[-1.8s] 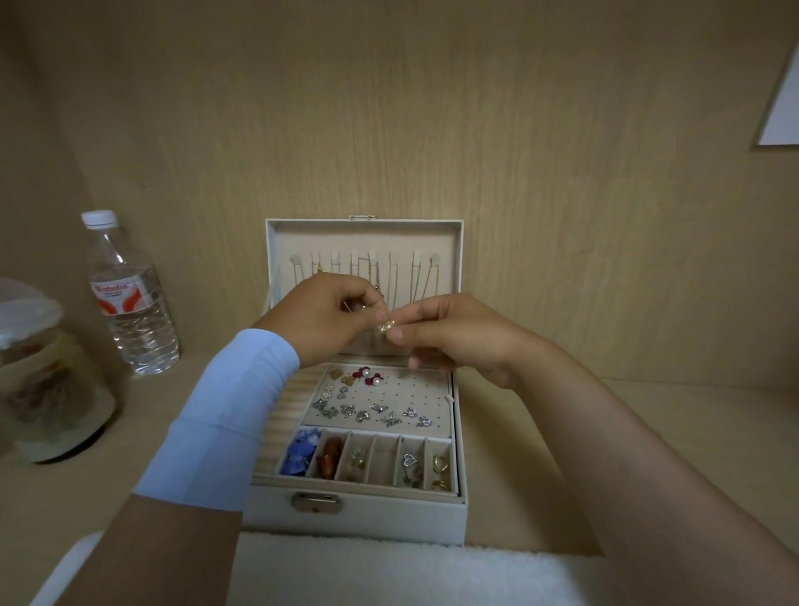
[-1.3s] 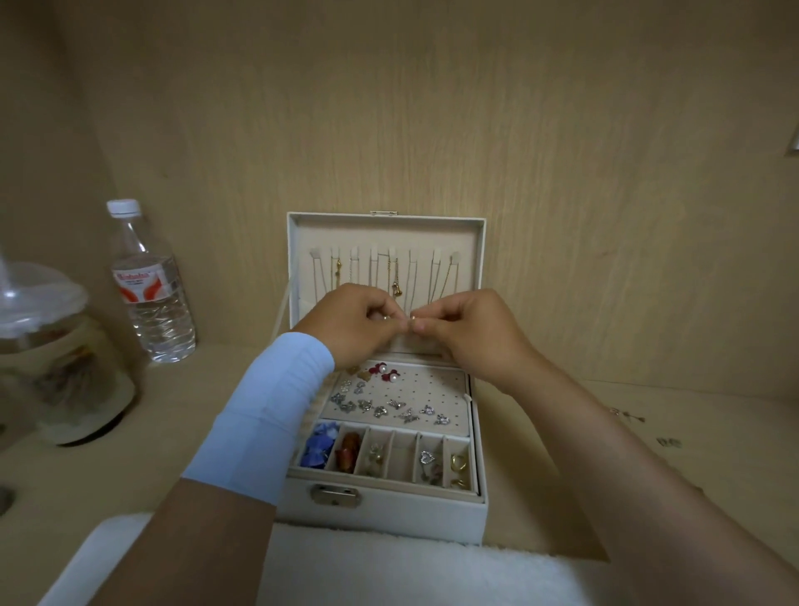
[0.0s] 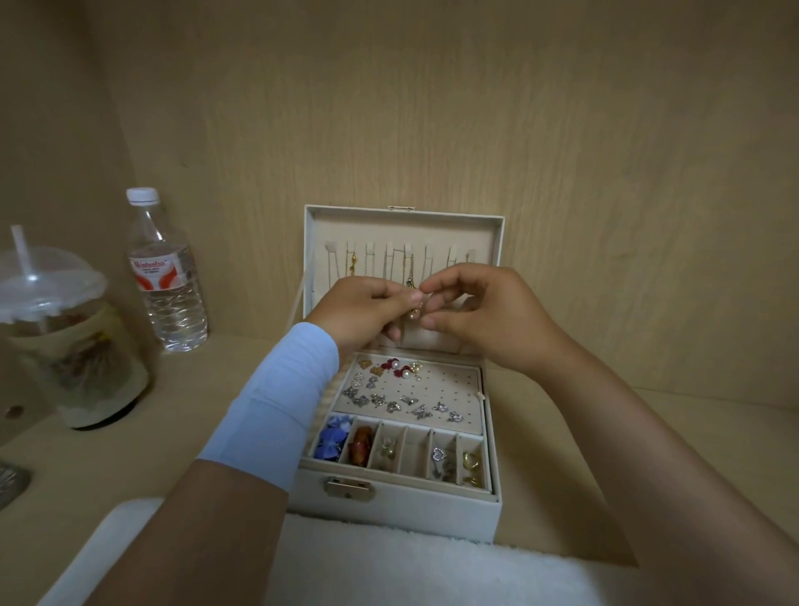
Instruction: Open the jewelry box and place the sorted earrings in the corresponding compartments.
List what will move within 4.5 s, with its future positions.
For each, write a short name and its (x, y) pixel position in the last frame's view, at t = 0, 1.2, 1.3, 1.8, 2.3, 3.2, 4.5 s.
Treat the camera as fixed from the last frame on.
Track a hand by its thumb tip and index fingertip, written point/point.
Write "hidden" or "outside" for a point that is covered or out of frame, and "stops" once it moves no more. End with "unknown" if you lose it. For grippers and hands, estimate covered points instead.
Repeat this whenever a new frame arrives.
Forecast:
gold ornate earring: (415, 311) (435, 367) (435, 367) (434, 366) (439, 314) hidden (427, 377)
left hand: (423, 291)/(425, 302) (423, 364)/(427, 361) (423, 368)/(426, 362) (422, 359)/(429, 352) (437, 306)/(437, 303) (433, 289)/(435, 294) (415, 361)/(422, 359)
right hand: (423, 324)/(422, 296) (426, 359)/(438, 355) (419, 366)/(435, 362) (425, 354)/(433, 354) (436, 295)/(438, 311) (426, 301)/(422, 295) (427, 370)/(422, 367)

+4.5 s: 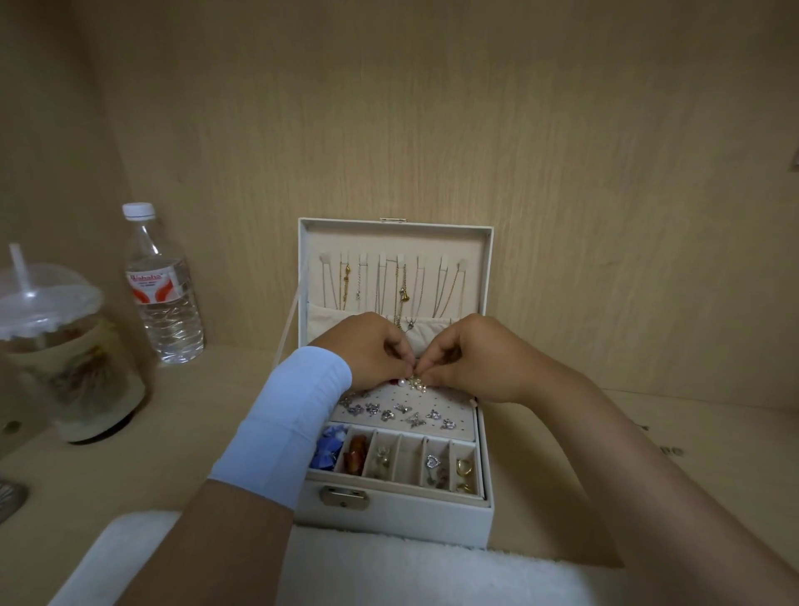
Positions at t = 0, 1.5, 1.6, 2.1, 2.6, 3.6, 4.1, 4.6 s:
silver hoop earring: hidden (622, 426) (621, 426) (606, 378) (543, 383) (414, 405) (413, 455) (411, 465)
silver hoop earring: hidden (610, 425) (611, 426) (558, 402) (494, 373) (403, 414) (407, 457) (408, 475)
left hand: (409, 369)/(416, 368) (600, 427)/(613, 425) (597, 425)/(610, 428) (580, 418)/(592, 423) (500, 377)/(514, 374) (406, 405)/(413, 392) (415, 441)/(422, 437) (417, 414)/(418, 410)
right hand: (421, 378)/(416, 375) (625, 430)/(620, 425) (622, 430)/(621, 424) (611, 379)/(610, 381) (548, 384)/(547, 388) (415, 412)/(417, 410) (416, 453)/(418, 451) (426, 434)/(417, 440)

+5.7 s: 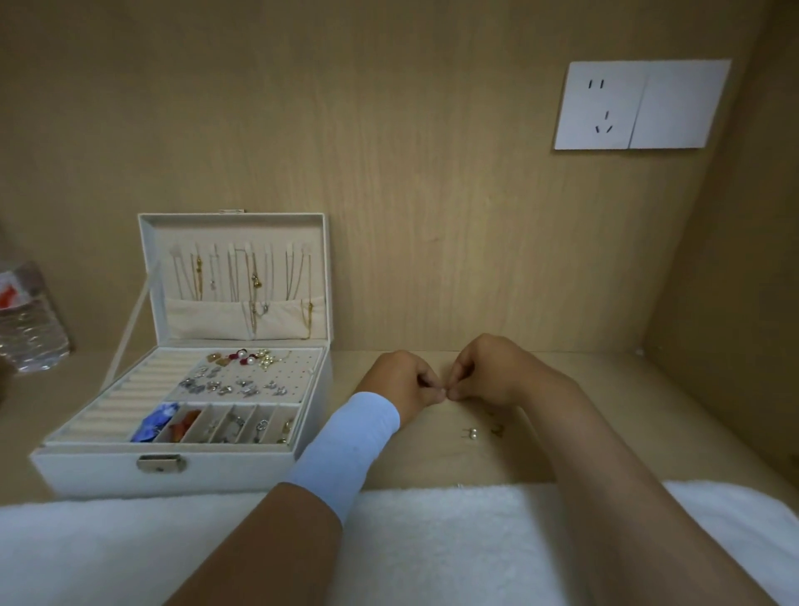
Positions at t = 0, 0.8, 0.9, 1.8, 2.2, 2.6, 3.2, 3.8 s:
red gem stud earring: (448, 395) (431, 365) (420, 358) (259, 313) (258, 298) (251, 298) (285, 327) (277, 348)
left hand: (442, 394)/(442, 392) (408, 370)/(415, 373) (396, 355)/(407, 357) (258, 310)/(263, 311) (256, 299)/(261, 307) (255, 302)/(255, 309) (267, 321)/(272, 327) (267, 331)/(272, 337)
right hand: (450, 398)/(449, 395) (435, 367)/(426, 363) (426, 359)/(414, 355) (268, 313)/(254, 309) (264, 304)/(256, 297) (263, 301)/(254, 293) (294, 331)/(289, 328) (280, 347)/(287, 346)

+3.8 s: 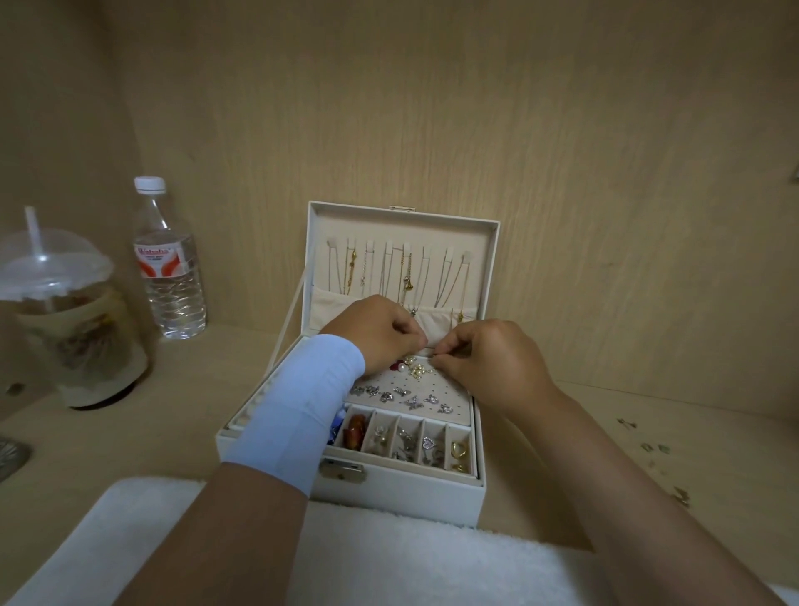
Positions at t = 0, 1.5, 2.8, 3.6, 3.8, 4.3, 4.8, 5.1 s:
red gem stud earring: hidden (447, 317) (448, 336) (444, 368) stops
left hand: (424, 339)/(426, 346) (445, 312)/(449, 314) (440, 332)/(448, 334) (438, 363)/(445, 365) (435, 358)/(448, 359) (584, 377)/(594, 379) (627, 421)/(633, 418) (610, 406)/(610, 417)
right hand: (431, 357)/(438, 357) (451, 322)/(449, 312) (450, 341)/(449, 335) (445, 358)/(452, 375) (454, 354)/(451, 366) (635, 397)/(610, 386) (640, 433)/(631, 419) (631, 420)/(636, 425)

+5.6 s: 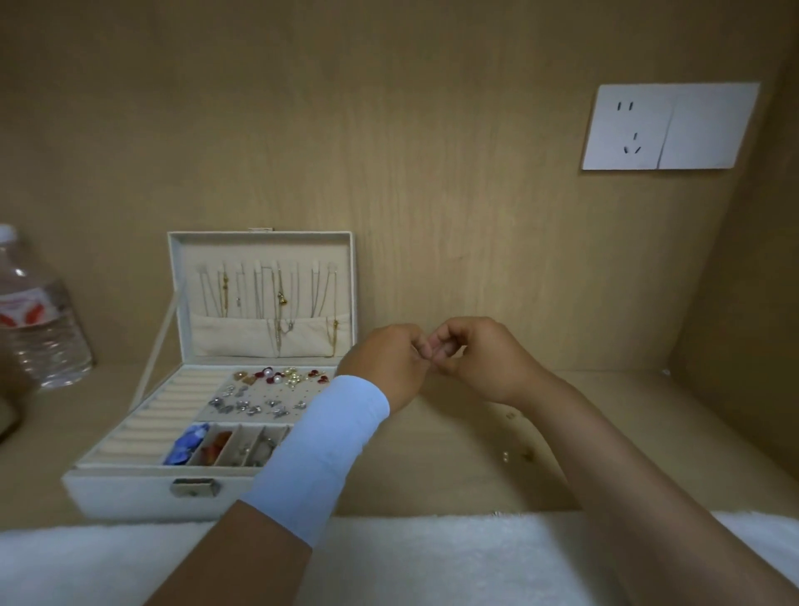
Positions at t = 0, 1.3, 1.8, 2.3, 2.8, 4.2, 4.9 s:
tiny stud earring: (433, 359) (334, 345) (338, 365) (330, 372) hidden hidden hidden
tiny stud earring: hidden hidden hidden (313, 342) (327, 334) (333, 375) hidden
left hand: (423, 354)/(430, 361) (318, 345)/(331, 352) (316, 354)/(331, 370) (311, 339)/(316, 337) (326, 327)/(320, 306) (317, 377)/(325, 370) (323, 364)/(333, 363)
right hand: (440, 361)/(429, 354) (337, 345)/(338, 344) (333, 368)/(334, 366) (333, 368)/(333, 374) (330, 336)/(312, 330) (335, 369)/(323, 370) (350, 352)/(339, 353)

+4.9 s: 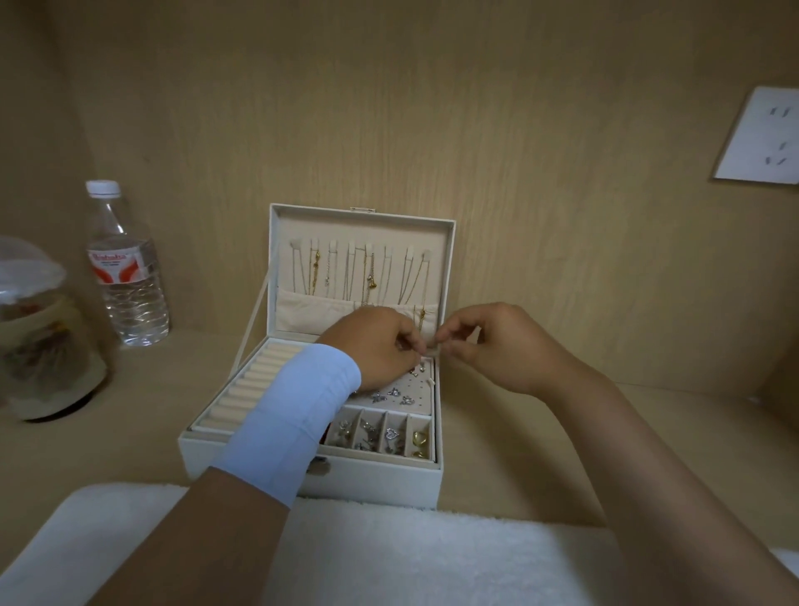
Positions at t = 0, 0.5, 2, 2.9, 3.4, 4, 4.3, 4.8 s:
small gold stud earring: hidden hidden (470, 359) (341, 313) (355, 300) (342, 356) (336, 360) (343, 370)
small gold stud earring: hidden hidden (456, 352) (336, 316) hidden hidden hidden (348, 317)
left hand: (418, 353)/(427, 354) (581, 404)/(579, 407) (452, 350)/(461, 353) (332, 319)/(337, 322) (355, 304)/(360, 311) (334, 305)/(337, 310) (333, 300)/(335, 308) (347, 302)/(348, 307)
right hand: (446, 344)/(436, 344) (618, 410)/(598, 405) (472, 364)/(465, 357) (344, 313)/(350, 300) (359, 309)/(351, 292) (345, 350)/(343, 350) (340, 360)/(341, 357) (353, 326)/(349, 326)

